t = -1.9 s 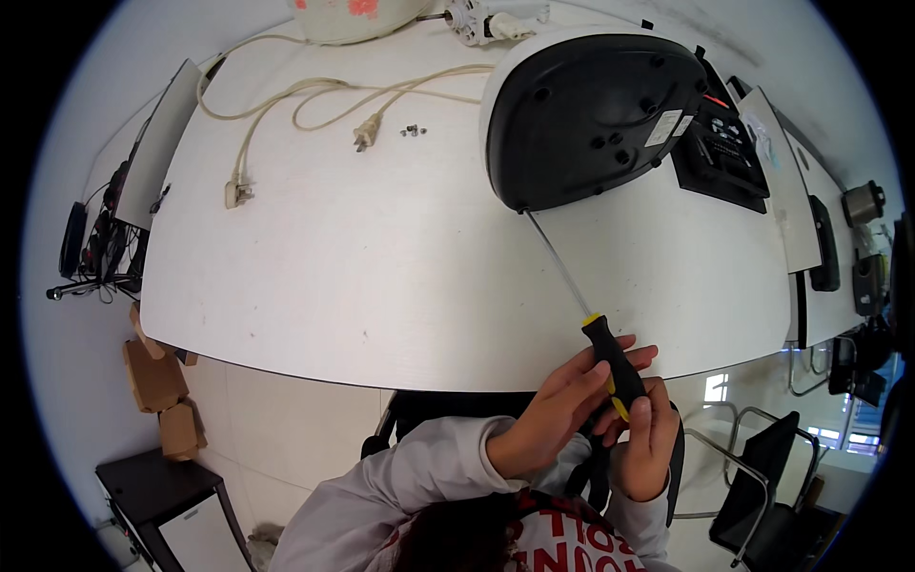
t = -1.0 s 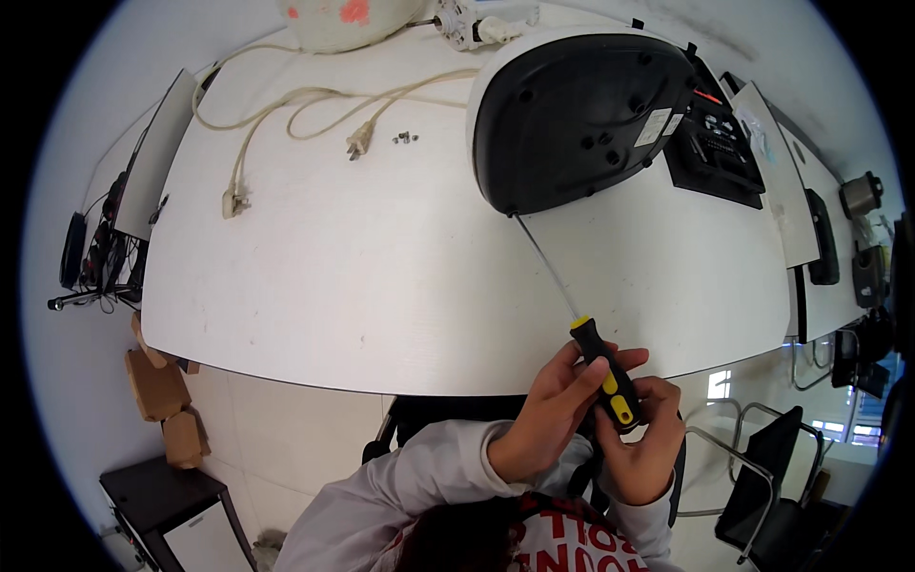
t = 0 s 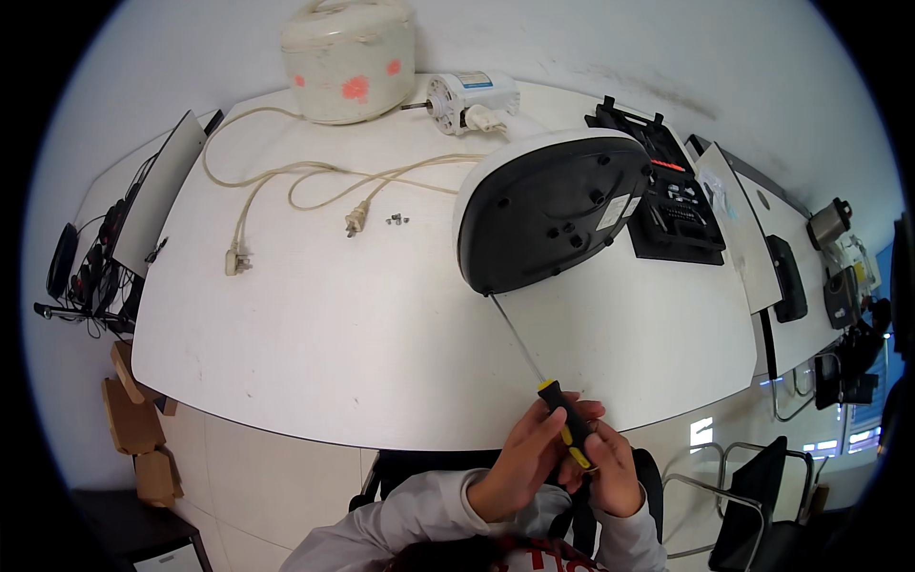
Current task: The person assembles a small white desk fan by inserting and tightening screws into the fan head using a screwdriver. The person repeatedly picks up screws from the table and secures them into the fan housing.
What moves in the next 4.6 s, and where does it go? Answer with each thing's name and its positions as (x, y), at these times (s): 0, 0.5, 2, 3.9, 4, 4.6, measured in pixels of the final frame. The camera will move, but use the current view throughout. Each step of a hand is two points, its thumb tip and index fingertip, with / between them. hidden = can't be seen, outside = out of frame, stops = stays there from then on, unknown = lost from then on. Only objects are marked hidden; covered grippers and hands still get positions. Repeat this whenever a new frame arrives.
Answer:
black and yellow screwdriver: (549, 390) (553, 389) (548, 392) (689, 334) (690, 332) (689, 326)
white desk fan: (529, 166) (529, 166) (529, 166) (527, 155) (527, 150) (562, 158)
left hand: (555, 407)/(579, 400) (562, 403)/(579, 400) (553, 405)/(576, 389) (493, 123)/(499, 127) (491, 122)/(499, 126) (515, 90)/(518, 89)
right hand: (594, 433)/(571, 442) (577, 449)/(605, 416) (571, 451)/(579, 449) (667, 356)/(671, 352) (665, 356)/(670, 351) (668, 349)/(669, 346)

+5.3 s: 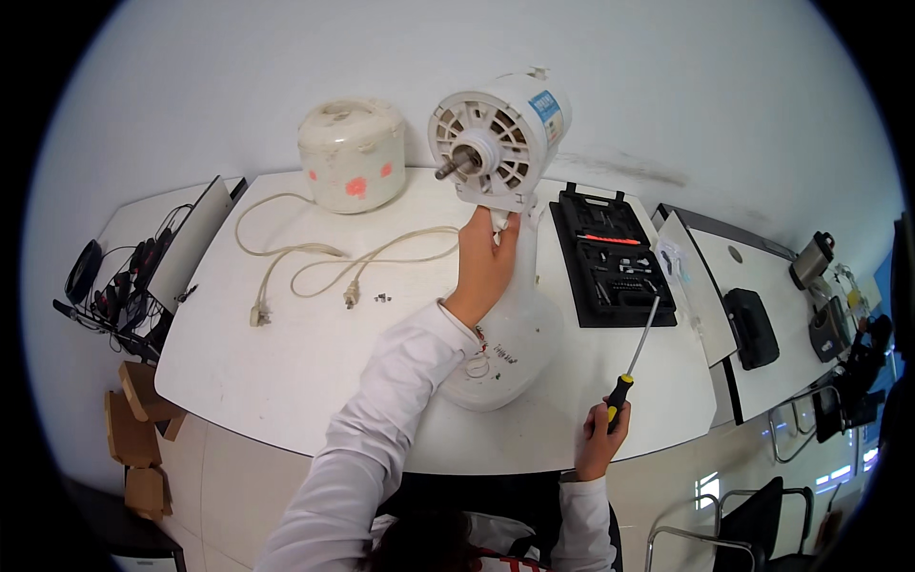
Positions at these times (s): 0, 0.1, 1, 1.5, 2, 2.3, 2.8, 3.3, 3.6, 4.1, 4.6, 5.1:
black and yellow screwdriver: (625, 383) (625, 383) (666, 262) (674, 251) (647, 378) (651, 374) (645, 371) (647, 372) (648, 373) (561, 430) (505, 394) (493, 359)
white desk fan: (523, 250) (532, 255) (545, 268) (562, 272) (548, 270) stops
left hand: (517, 215)/(508, 205) (527, 223)/(519, 208) (549, 278)/(541, 239) (559, 313)/(554, 254) (377, 295)/(378, 283) (392, 305)/(394, 293) (392, 302)/(392, 289) (381, 302)/(381, 298) (379, 297)/(379, 294) (385, 297)/(389, 296) (371, 302)/(379, 304) (374, 297)/(383, 301)
right hand: (603, 403)/(607, 402) (604, 404)/(606, 402) (600, 274)/(621, 240) (618, 251)/(631, 234) (618, 372)/(617, 370) (625, 373)/(623, 372) (620, 373)/(618, 373) (622, 376)/(620, 374) (625, 375)/(621, 374) (540, 430)/(560, 408) (497, 379)/(519, 348) (501, 381)/(509, 350)

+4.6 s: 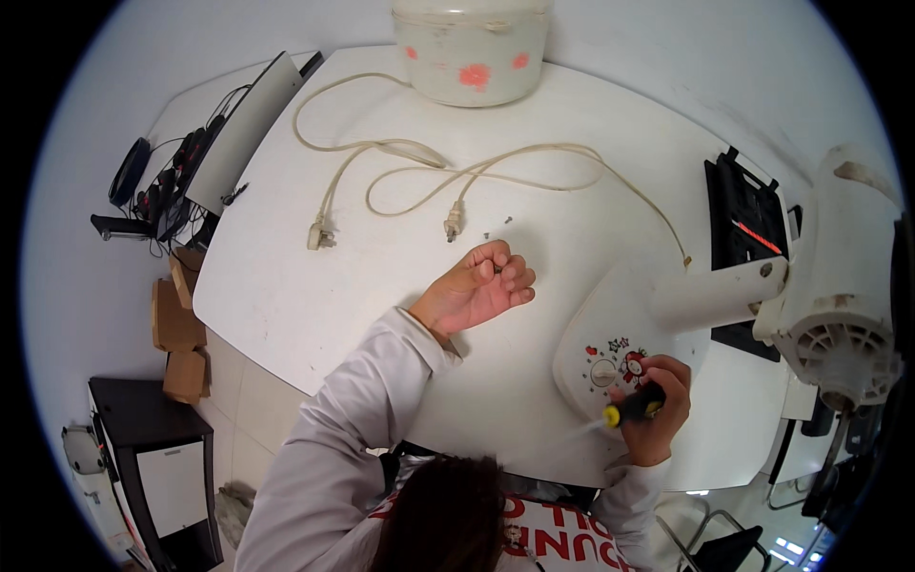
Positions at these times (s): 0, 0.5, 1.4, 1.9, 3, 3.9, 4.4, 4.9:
black and yellow screwdriver: (616, 415) (615, 363) (621, 363) (683, 368) (669, 374) (631, 313) (600, 290) (597, 291)
small metal screw: (497, 269) (503, 267) (498, 243) (498, 243) (498, 243) (485, 247) (474, 259) (472, 261)
left hand: (485, 264)/(494, 266) (488, 253)/(499, 257) (517, 272)/(523, 268) (575, 364)/(585, 351) (476, 233)/(481, 223) (483, 238)/(490, 234) (476, 248)/(483, 243) unknown
right hand: (610, 387)/(653, 371) (613, 389)/(639, 363) (618, 389)/(640, 367) (675, 389)/(694, 371) (663, 399)/(686, 385) (653, 334)/(662, 316) (621, 306)/(626, 290) (618, 305)/(622, 290)

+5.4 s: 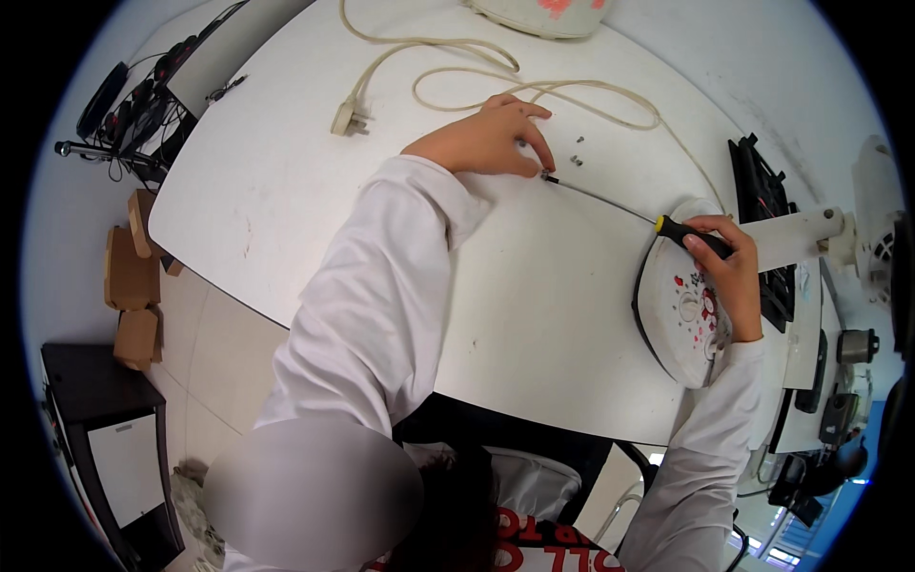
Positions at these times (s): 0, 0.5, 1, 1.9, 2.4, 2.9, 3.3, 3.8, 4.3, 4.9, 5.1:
black and yellow screwdriver: (665, 227) (665, 232) (728, 276) (742, 317) (723, 315) (708, 308) (722, 360) (767, 381) (777, 364) (797, 349) (811, 353)
white desk fan: (791, 239) (791, 239) (791, 239) (791, 239) (791, 239) (791, 239) (791, 239) (795, 236) (799, 231) (771, 207) (783, 228)
small metal screw: hidden hidden hidden (703, 153) (718, 174) (681, 169) (738, 204) (775, 233) (787, 221) (800, 236) (820, 249)
left hand: (533, 181)/(546, 167) (534, 178)/(540, 170) (553, 159)/(555, 150) (700, 153)/(698, 137) (721, 194)/(711, 161) (695, 190)/(669, 154) (750, 238)/(719, 162) (836, 259)/(817, 171) (843, 257)/(814, 165) (817, 216)/(781, 144) (830, 232)/(802, 154)
right hand: (688, 242)/(690, 229) (690, 249)/(694, 237) (733, 301)/(738, 289) (740, 342)/(751, 330) (722, 343)/(744, 329) (705, 340)/(729, 321) (716, 399)/(747, 392) (761, 415)/(777, 412) (773, 401)/(790, 395) (795, 397)/(812, 383) (802, 404)/(823, 384)

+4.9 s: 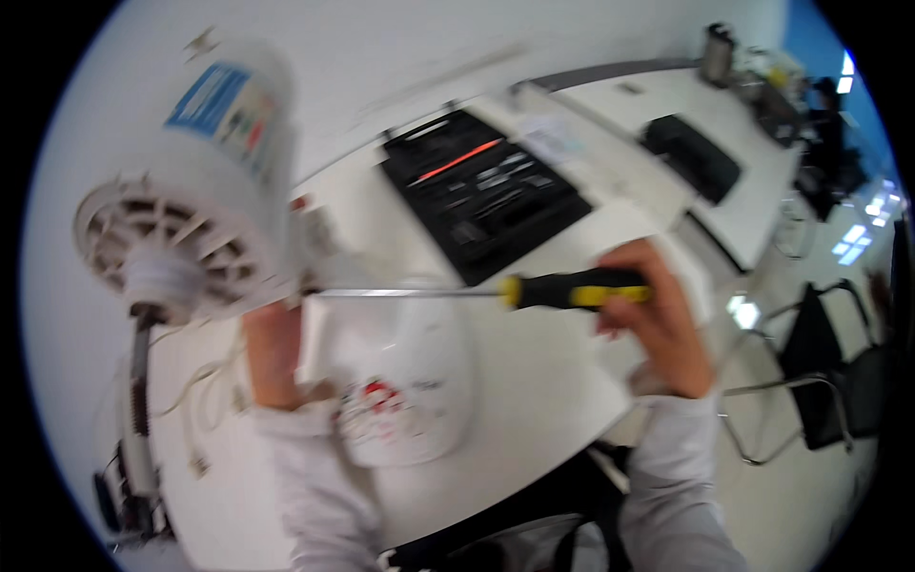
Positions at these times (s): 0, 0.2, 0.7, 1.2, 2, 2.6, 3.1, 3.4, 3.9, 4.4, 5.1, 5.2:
black and yellow screwdriver: (515, 292) (522, 280) (535, 277) (538, 278) (538, 284) (544, 279) (544, 272) (544, 272) (549, 274) (559, 266) (539, 268) (543, 272)
white desk fan: (323, 265) (343, 262) (345, 279) (351, 274) (361, 272) stops
small metal screw: (306, 292) (310, 279) (325, 275) (332, 270) hidden hidden hidden hidden hidden hidden hidden hidden
left hand: (260, 290)/(271, 221) (275, 274)/(278, 198) (304, 277)/(292, 220) (326, 290)/(302, 233) (335, 280)/(313, 240) (341, 286)/(320, 237) (338, 286)/(313, 230) (340, 287)/(315, 231) (345, 287)/(318, 231) (350, 284)/(317, 231) (341, 283)/(315, 230) (341, 284)/(316, 230)
right hand: (596, 315)/(604, 268) (607, 316)/(615, 251) (622, 300)/(630, 254) (621, 311)/(620, 255) (612, 312)/(606, 291) (619, 290)/(607, 276) (621, 291)/(611, 255) (616, 313)/(627, 245) (639, 306)/(634, 238) (654, 272)/(638, 259) (624, 286)/(616, 268) (630, 296)/(620, 271)

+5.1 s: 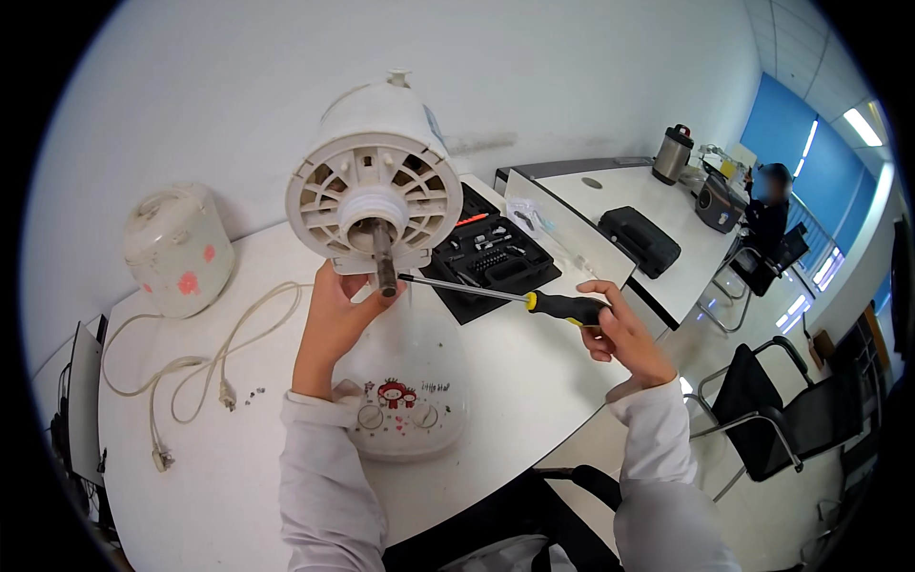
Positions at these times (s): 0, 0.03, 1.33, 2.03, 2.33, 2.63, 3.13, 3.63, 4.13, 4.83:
right hand: (594, 313)/(587, 305) (599, 318)/(591, 305) (612, 275)/(595, 289) (593, 291)/(583, 278) (595, 300)/(591, 282) (588, 296)/(580, 280) (596, 299)/(586, 277) (597, 307)/(598, 267) (602, 291)/(595, 264) (594, 306)/(599, 263)

